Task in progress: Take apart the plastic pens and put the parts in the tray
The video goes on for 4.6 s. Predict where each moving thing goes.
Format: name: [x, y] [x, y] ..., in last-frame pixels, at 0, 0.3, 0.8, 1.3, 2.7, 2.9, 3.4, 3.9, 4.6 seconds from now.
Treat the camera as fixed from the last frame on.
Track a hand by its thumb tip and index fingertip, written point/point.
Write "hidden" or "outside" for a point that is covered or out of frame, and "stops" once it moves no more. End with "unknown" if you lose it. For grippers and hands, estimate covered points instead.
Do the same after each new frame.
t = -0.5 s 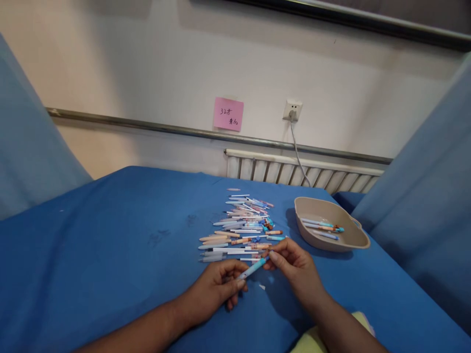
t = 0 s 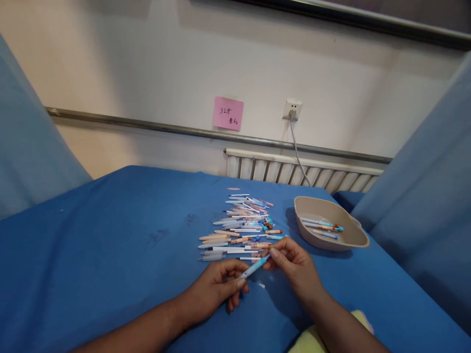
light blue pen with blue topper: [248, 273] [248, 273] [245, 276] [249, 261] [258, 289] [259, 287] [259, 281] [259, 283] [256, 289]
left hand: [251, 283]/[253, 278] [251, 281]/[253, 281] [249, 277]/[252, 281] [256, 263]/[253, 266] [267, 284]/[261, 287] [267, 283]/[263, 286] [266, 278]/[264, 280] [266, 280]/[262, 280] [265, 282]/[259, 282]
right hand: [270, 250]/[271, 254] [271, 251]/[270, 253] [278, 243]/[269, 242] [284, 232]/[275, 236] [273, 244]/[263, 239] [277, 242]/[265, 236] [280, 239]/[270, 235] [280, 239]/[269, 240] [275, 243]/[267, 246]

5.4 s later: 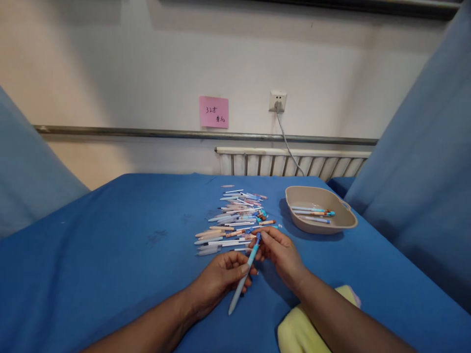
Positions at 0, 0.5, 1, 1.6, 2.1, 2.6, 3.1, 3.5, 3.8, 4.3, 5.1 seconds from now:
light blue pen with blue topper: [245, 274] [246, 272] [246, 252] [328, 179] [325, 203] [322, 209] [322, 210] [320, 220] stops
left hand: [254, 265]/[250, 268] [253, 264]/[249, 267] [252, 251]/[248, 253] [327, 184]/[324, 185] [320, 206]/[318, 202] [314, 213]/[312, 209] [319, 203]/[316, 200] [235, 220]/[236, 221] [214, 226]/[217, 225] [213, 234]/[218, 232] [210, 256]/[211, 259]
right hand: [263, 232]/[254, 234] [266, 228]/[255, 232] [270, 220]/[261, 229] [260, 214]/[254, 229] [257, 212]/[247, 225] unknown

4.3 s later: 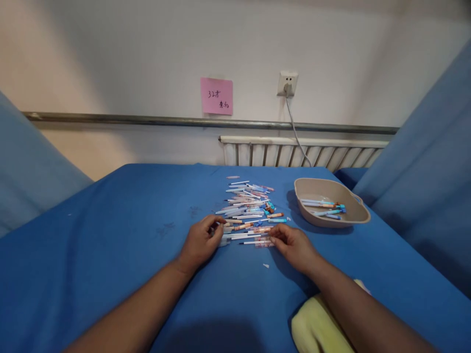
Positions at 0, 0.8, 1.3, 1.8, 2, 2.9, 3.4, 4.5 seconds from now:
translucent gray pen grip: hidden [221, 245] [221, 245] [221, 245] [221, 245] [226, 244] [233, 246] [242, 264]
white ink refill: [255, 242] [255, 242] [255, 242] [255, 242] [255, 242] [263, 245] [267, 236] [256, 256]
pink patterned pen barrel: [264, 246] [269, 251] [262, 255] [266, 259] [266, 259] [266, 259] [266, 259] hidden
left hand: [222, 228]/[226, 225] [220, 249]/[220, 251] [216, 252]/[218, 253] [214, 252]/[217, 253] [215, 253]/[218, 254] [229, 246]/[228, 249] [231, 252]/[231, 250] [242, 265]/[243, 267]
right hand: [272, 240]/[269, 238] [276, 252]/[270, 251] [270, 256]/[266, 258] [269, 251]/[264, 249] [273, 246]/[267, 246] [275, 250]/[269, 251] [277, 230]/[277, 239] [261, 262]/[252, 239]

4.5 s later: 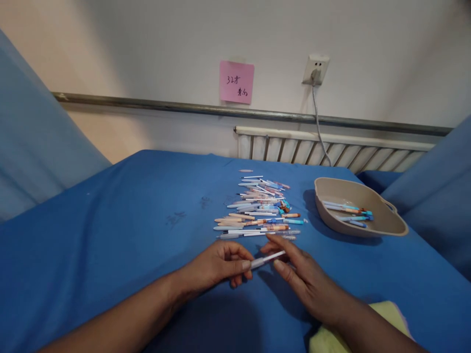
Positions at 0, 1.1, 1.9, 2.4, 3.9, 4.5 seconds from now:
translucent gray pen grip: [255, 264] [249, 254] [245, 248] [243, 248] [245, 262] [250, 261]
white ink refill: [271, 257] [261, 242] [261, 240] [261, 245] [261, 262] hidden
pink patterned pen barrel: hidden [277, 259] [286, 240] [286, 246] [282, 264] [279, 262]
left hand: [255, 266]/[255, 267] [252, 257]/[253, 259] [249, 252]/[249, 251] [248, 253]/[251, 253] [256, 269]/[259, 267] [258, 261]/[248, 268]
right hand: [277, 265]/[267, 238] [284, 263]/[281, 257] [289, 240]/[287, 244] [286, 246]/[283, 250] [276, 266]/[271, 269] [276, 264]/[270, 267]

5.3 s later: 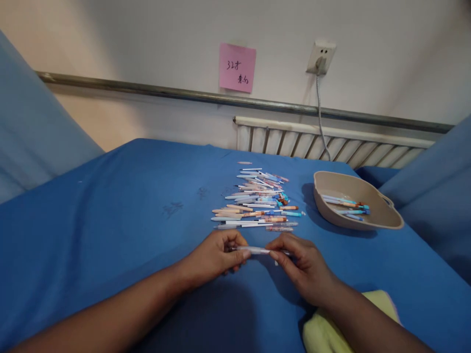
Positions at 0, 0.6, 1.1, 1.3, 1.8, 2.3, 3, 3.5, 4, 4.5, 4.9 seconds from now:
translucent gray pen grip: [246, 250] [251, 247] [258, 256] [257, 256] [258, 254] [263, 245] [256, 237] [256, 241] [255, 243] [257, 243] [254, 237]
pink patterned pen barrel: [277, 252] [285, 245] [281, 241] [279, 246] [281, 243] [291, 232] [295, 226] [293, 231] [292, 235] [291, 232] [287, 229]
left hand: [255, 251]/[247, 256] [256, 254]/[248, 252] [261, 261]/[258, 264] [261, 264]/[255, 263] [262, 261]/[258, 263] [262, 251]/[260, 262] [258, 256]/[253, 250] [254, 249]/[250, 254] [253, 250]/[249, 252] [256, 247]/[253, 252] [252, 241]/[247, 243]
right hand: [273, 253]/[267, 255] [271, 250]/[272, 243] [267, 251]/[266, 250] [266, 254]/[264, 254] [267, 250]/[266, 251] [278, 238]/[279, 240] [289, 226]/[287, 229] [283, 232]/[282, 236] [278, 240]/[279, 240] [280, 236]/[276, 235] [305, 215]/[280, 224]

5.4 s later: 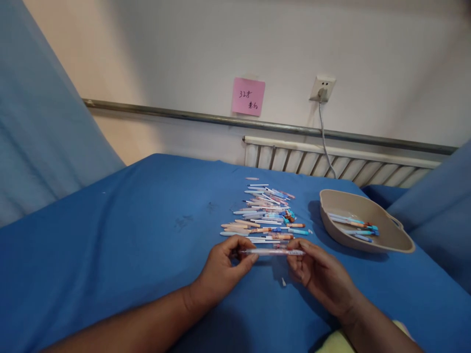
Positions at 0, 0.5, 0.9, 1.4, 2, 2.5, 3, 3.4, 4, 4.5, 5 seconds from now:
translucent gray pen grip: [252, 252] [257, 252] [264, 241] [337, 210] hidden hidden hidden hidden hidden hidden hidden
pink patterned pen barrel: [286, 252] [288, 255] [289, 242] [362, 217] hidden hidden hidden hidden hidden hidden hidden
white ink refill: hidden hidden hidden hidden hidden [265, 239] [265, 239] [265, 239] [263, 249] [263, 250] [269, 239]
left hand: [257, 256]/[254, 255] [256, 256]/[255, 254] [259, 255]/[257, 242] [261, 257]/[262, 253] [261, 254]/[261, 253] [250, 244]/[251, 241] [243, 241]/[250, 236] [243, 249]/[249, 245] [246, 248]/[247, 247] [248, 250]/[249, 254] [248, 243]/[248, 250]
right hand: [301, 242]/[291, 248] [286, 256]/[283, 252] [300, 245]/[290, 239] [371, 221]/[363, 216] [365, 232]/[364, 234] [304, 245]/[298, 243] [290, 248]/[285, 247] [282, 253]/[277, 250] [278, 258]/[273, 259] [278, 259]/[273, 261] [276, 251]/[276, 256]

